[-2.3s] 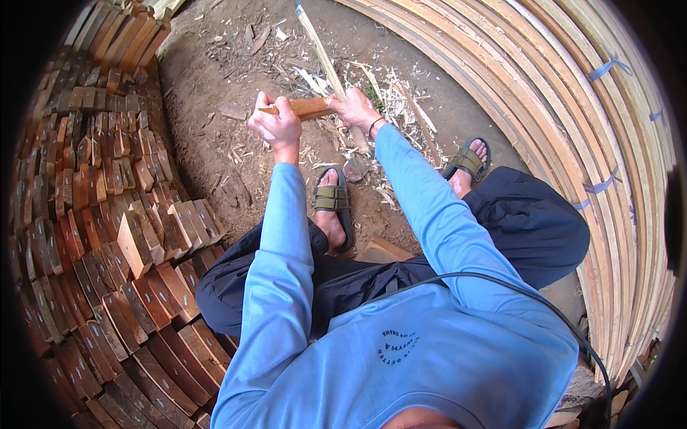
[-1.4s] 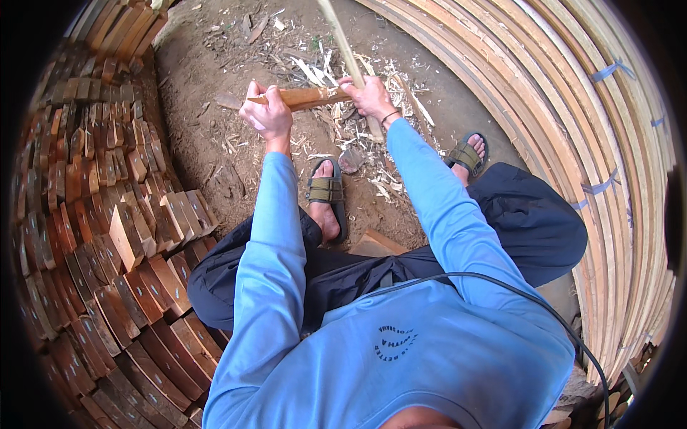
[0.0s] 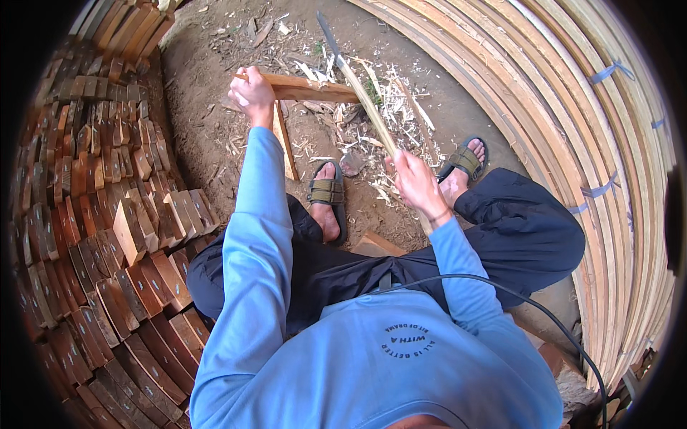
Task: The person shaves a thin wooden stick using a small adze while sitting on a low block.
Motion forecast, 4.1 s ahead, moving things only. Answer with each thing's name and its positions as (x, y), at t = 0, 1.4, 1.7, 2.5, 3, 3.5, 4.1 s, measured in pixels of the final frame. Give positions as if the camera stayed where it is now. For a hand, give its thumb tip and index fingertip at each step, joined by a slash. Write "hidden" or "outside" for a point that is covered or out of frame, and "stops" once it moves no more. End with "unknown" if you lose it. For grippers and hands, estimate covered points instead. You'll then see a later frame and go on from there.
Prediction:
long wooden-handled blade (adze): (370, 110) (367, 155) (359, 153) (367, 167) (357, 160) (362, 161) (355, 149)
left hand: (251, 70)/(256, 78) (237, 77)/(242, 86) (241, 72)/(247, 82) (242, 73)/(247, 84) (244, 74)/(250, 83) (240, 82)/(247, 92) (251, 69)/(254, 78)
right hand: (397, 154)/(388, 164) (385, 207)/(383, 204) (367, 194)/(368, 199) (378, 219)/(380, 226) (364, 201)/(365, 208) (375, 213)/(378, 222) (363, 190)/(371, 193)

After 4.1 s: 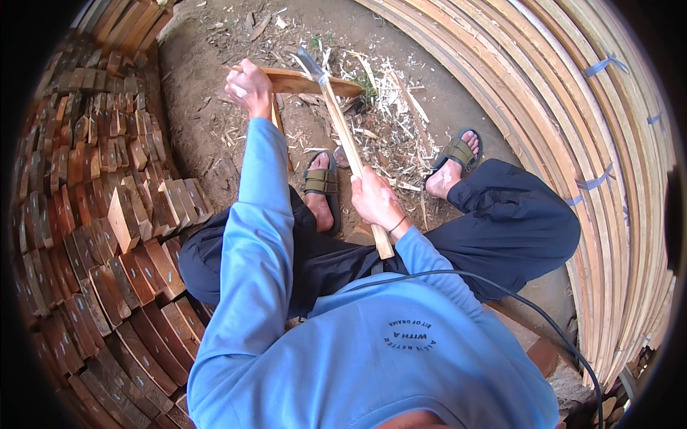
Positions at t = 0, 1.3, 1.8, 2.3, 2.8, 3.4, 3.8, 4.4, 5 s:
brown tapered wooden stick: (296, 83) (292, 92) (289, 92) (291, 96) (290, 94) stops
long wooden-handled blade (adze): (347, 139) (351, 150) (348, 149) (351, 152) (349, 150) (366, 131) (352, 148) (346, 148) (344, 150)
left hand: (245, 62)/(247, 71) (235, 79)/(242, 87) (234, 80)/(241, 86) (233, 88)/(241, 94) (236, 84)/(243, 90) (234, 79)/(240, 87) stops
right hand: (355, 180)/(363, 183) (363, 192)/(371, 192) (358, 190)/(364, 191) (366, 192)/(372, 191) (357, 187)/(359, 194) (374, 174)/(378, 181) (362, 190)/(368, 196) (360, 197)/(366, 197) (355, 193)/(363, 190)

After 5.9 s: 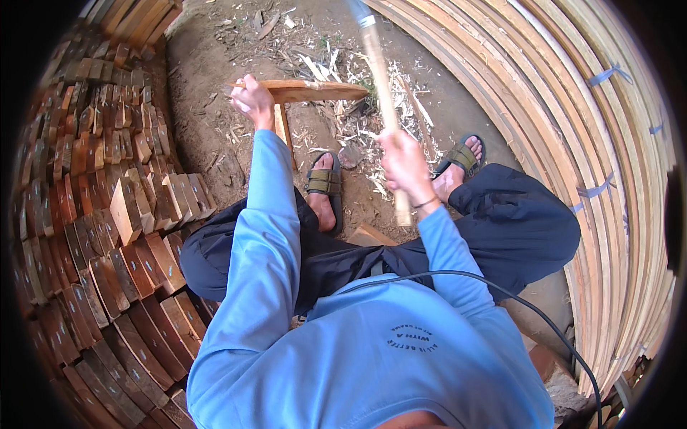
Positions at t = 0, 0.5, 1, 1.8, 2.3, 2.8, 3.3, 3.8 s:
brown tapered wooden stick: (299, 91) (298, 93) (303, 88) (320, 73) (322, 71) (311, 78) stops
long wooden-handled blade (adze): (382, 86) (374, 141) (360, 145) (384, 92) (362, 127) (372, 119) (387, 92) (359, 134)
left hand: (248, 76)/(255, 87) (252, 84)/(250, 96) (255, 71)/(259, 81) (283, 44)/(282, 53) (291, 41)/(288, 48) (274, 53)/(272, 62) stops
right hand: (385, 135)/(379, 140) (380, 189)/(383, 182) (381, 192)/(384, 187) (390, 167)/(390, 179) (376, 178)/(385, 192) (382, 173)/(389, 186) (390, 165)/(392, 182) (377, 183)/(385, 195)

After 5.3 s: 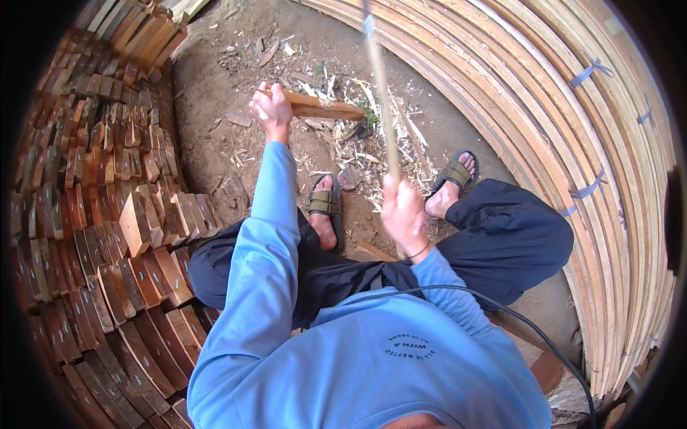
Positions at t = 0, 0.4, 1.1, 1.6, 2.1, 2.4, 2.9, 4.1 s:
long wooden-handled blade (adze): (384, 105) (361, 159) (368, 135) (374, 124) (361, 154) (362, 157) (353, 159) (368, 139)
right hand: (386, 180)/(390, 193) (378, 203)/(376, 221) (381, 189)/(381, 210) (380, 176)/(386, 194) (371, 194)/(378, 207) (374, 199)/(380, 221) (368, 201)/(376, 215) (371, 181)/(379, 198)

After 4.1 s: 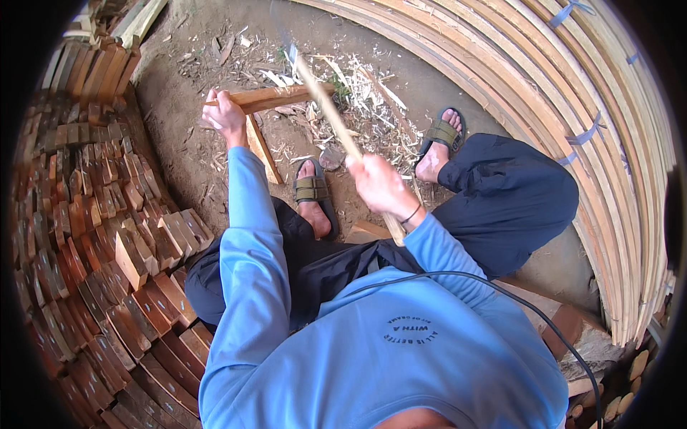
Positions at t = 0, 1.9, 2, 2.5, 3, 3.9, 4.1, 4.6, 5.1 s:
long wooden-handled blade (adze): (334, 118) (336, 107) (340, 104) (357, 92) (364, 86) (327, 141) (323, 141) (328, 145) (320, 141)
right hand: (347, 162)/(359, 177) (365, 162)/(362, 188) (364, 161)/(362, 187) (369, 146)/(367, 181) (377, 135)/(368, 175) (355, 170)/(366, 194) (358, 166)/(361, 197) (355, 165)/(362, 194) (349, 170)/(363, 191)

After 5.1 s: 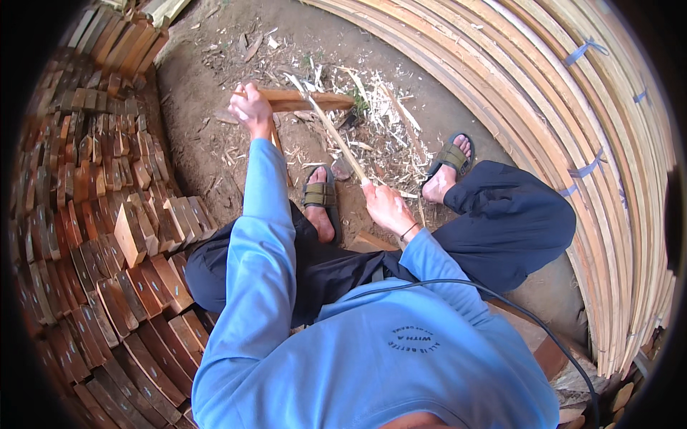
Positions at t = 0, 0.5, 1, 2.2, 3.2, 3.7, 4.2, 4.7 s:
brown tapered wooden stick: (293, 101) (292, 102) (295, 99) (299, 97) (295, 100) (297, 100) (293, 101) (303, 91)
long wooden-handled blade (adze): (342, 146) (342, 148) (344, 148) (366, 112) (345, 145) (344, 148) (343, 147) (361, 130)
left hand: (253, 82)/(256, 89) (249, 88)/(253, 95) (253, 83)/(257, 90) (252, 80)/(256, 89) (248, 83)/(252, 90) (246, 85)/(249, 92) (248, 85)/(252, 93) (265, 70)/(267, 78)
right hand: (366, 178)/(375, 201) (366, 180)/(376, 205) (366, 187)/(375, 212) (383, 165)/(378, 196) (373, 184)/(377, 209) (366, 184)/(374, 206) (368, 189)/(377, 205) (388, 184)/(384, 218)

